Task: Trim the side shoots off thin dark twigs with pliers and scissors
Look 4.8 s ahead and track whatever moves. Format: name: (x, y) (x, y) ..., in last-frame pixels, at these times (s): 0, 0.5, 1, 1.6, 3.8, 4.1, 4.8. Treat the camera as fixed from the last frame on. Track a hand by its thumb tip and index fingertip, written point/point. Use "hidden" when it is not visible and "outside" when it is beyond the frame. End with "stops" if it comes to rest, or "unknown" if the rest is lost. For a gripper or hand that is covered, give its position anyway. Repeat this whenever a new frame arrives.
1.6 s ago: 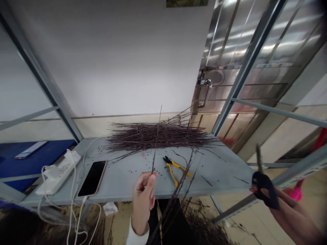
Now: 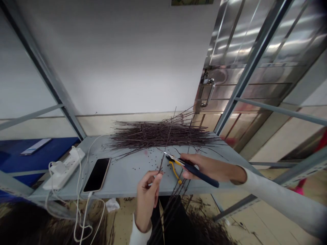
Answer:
dark-handled scissors: (190, 168) (192, 169) (197, 170) (205, 171) (213, 170) stops
yellow-handled pliers: (174, 167) (174, 167) (174, 167) (174, 167) (174, 167) (175, 167) (192, 168)
thin dark twig: (167, 145) (167, 146) (171, 164) (175, 164) (175, 160) (172, 159) (168, 149)
left hand: (160, 173)/(161, 175) (160, 174)/(162, 177) (170, 178)/(173, 178) (173, 181)/(177, 180) (170, 180)/(173, 189) (166, 182)/(170, 189) (161, 180)/(166, 183)
right hand: (180, 176)/(187, 171) (184, 170)/(199, 169) (187, 176)/(198, 174) (196, 169)/(211, 171) (180, 171)/(186, 165) (176, 182)/(174, 165) (202, 181)/(188, 165)

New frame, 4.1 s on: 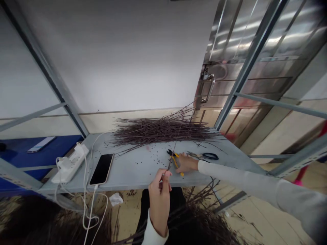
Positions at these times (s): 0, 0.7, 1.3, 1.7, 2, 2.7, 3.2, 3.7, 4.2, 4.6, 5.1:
yellow-handled pliers: (176, 161) (192, 157) (193, 155) (192, 156) (191, 155) (185, 157) (191, 170) (190, 159) (192, 159) (195, 170) (202, 176)
thin dark twig: (173, 151) (169, 143) (176, 153) (176, 153) (175, 154) (172, 159) (174, 163) (174, 161) (177, 162) (178, 164) (178, 171)
left hand: (167, 172)/(172, 178) (163, 170)/(168, 173) (169, 172)/(174, 179) (169, 173)/(173, 180) (170, 173)/(174, 180) (170, 172)/(173, 184) (172, 172)/(173, 185) (173, 172)/(174, 179) (178, 176)/(180, 178) (174, 174)/(178, 178) (172, 173)/(177, 179)
right hand: (177, 174)/(175, 159) (201, 171)/(188, 157) (201, 168)/(187, 156) (201, 168)/(188, 158) (193, 164)/(187, 154) (190, 165)/(184, 153) (193, 178)/(186, 177) (192, 167)/(189, 160) (196, 167)/(190, 156) (195, 179)/(192, 179) (213, 190)/(204, 192)

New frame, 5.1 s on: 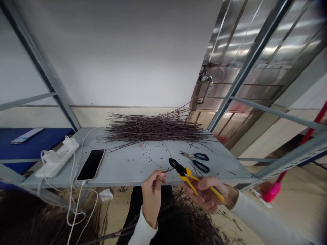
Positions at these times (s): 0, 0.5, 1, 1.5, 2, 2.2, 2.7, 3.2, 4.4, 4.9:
yellow-handled pliers: (189, 177) (184, 166) (185, 169) (178, 179) (181, 174) (183, 168) (188, 169) (184, 175) stops
left hand: (162, 172)/(166, 178) (161, 173)/(163, 180) (168, 175)/(170, 182) (162, 172)/(164, 183) (165, 175)/(167, 189) (165, 174)/(168, 186) (163, 171)/(164, 184) (163, 172)/(165, 185) (164, 173)/(165, 186) (167, 176)/(167, 188)
right hand: (200, 191)/(191, 192) (187, 176)/(183, 166) (185, 178)/(184, 168) (178, 197)/(173, 189) (178, 189)/(175, 176) (182, 178)/(180, 167) (189, 177)/(186, 165) (184, 187)/(180, 175) (184, 192)/(177, 181) (182, 189)/(179, 181)

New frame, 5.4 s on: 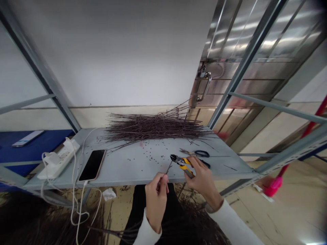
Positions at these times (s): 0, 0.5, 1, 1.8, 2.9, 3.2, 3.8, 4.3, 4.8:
yellow-handled pliers: (184, 164) (186, 168) (195, 176) (195, 170) (186, 171) (186, 171) (218, 162) (199, 159) (172, 157)
thin dark twig: (169, 168) (168, 170) (168, 168) (167, 168) (166, 168) (166, 169) (165, 168) (159, 165) (148, 160)
left hand: (167, 175)/(168, 188) (164, 173)/(165, 186) (164, 171)/(165, 182) (164, 172)/(165, 184) (162, 173)/(164, 184) (162, 173)/(165, 184) (162, 173)/(164, 185) (158, 170)/(159, 180) (148, 166)/(151, 173)
right hand: (188, 171)/(184, 160) (188, 175)/(183, 164) (189, 187)/(188, 182) (192, 179)/(189, 168) (189, 181)/(185, 168) (188, 179)/(185, 169) (205, 167)/(209, 161) (189, 163)/(192, 157) (177, 167)/(175, 158)

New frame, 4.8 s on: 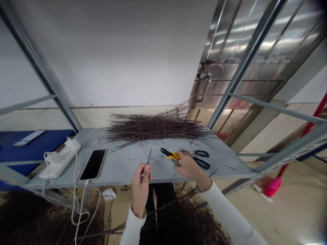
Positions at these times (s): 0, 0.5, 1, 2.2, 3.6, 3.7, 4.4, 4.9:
yellow-handled pliers: (173, 157) (163, 159) (170, 159) stops
thin dark twig: (149, 159) (148, 158) (148, 156) (163, 158) (160, 148) (160, 148) (164, 150) (169, 151)
right hand: (177, 166)/(175, 158) (167, 166)/(164, 157) (213, 172)/(212, 176) (172, 177)/(172, 187) (205, 159)/(202, 156) (198, 163)/(195, 158) (201, 160)/(197, 154) (200, 157)/(201, 151)

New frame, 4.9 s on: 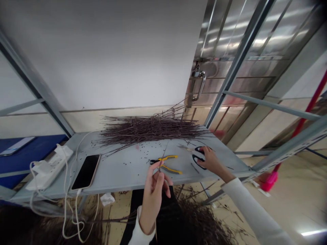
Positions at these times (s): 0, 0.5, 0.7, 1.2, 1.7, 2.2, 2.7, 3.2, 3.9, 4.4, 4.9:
dark-handled scissors: (196, 154) (197, 176) (197, 175) (191, 176) (191, 174) (193, 181) (200, 186) (196, 182) (192, 179) (207, 172) (203, 162)
thin dark twig: (163, 157) (165, 156) (163, 157) (165, 157) (169, 158) (171, 160) (176, 164) (172, 162) (172, 165) (160, 158) (157, 160)
left hand: (163, 170)/(163, 163) (163, 171)/(164, 163) (161, 170)/(162, 163) (162, 172)/(163, 163) (165, 173)/(166, 165) (164, 170)/(167, 170) (172, 177)/(176, 178) (165, 175)/(169, 177) (168, 174)/(169, 178) (157, 168)/(159, 172) (152, 170)/(156, 173)
right hand: (197, 158)/(198, 152) (190, 177)/(186, 174) (189, 177)/(185, 175) (184, 178)/(180, 175) (179, 176)/(189, 173) (179, 180)/(193, 178) (185, 184)/(192, 179) (184, 179)/(195, 177) (181, 181)/(190, 174) (198, 173)/(203, 167) (204, 163)/(204, 159)

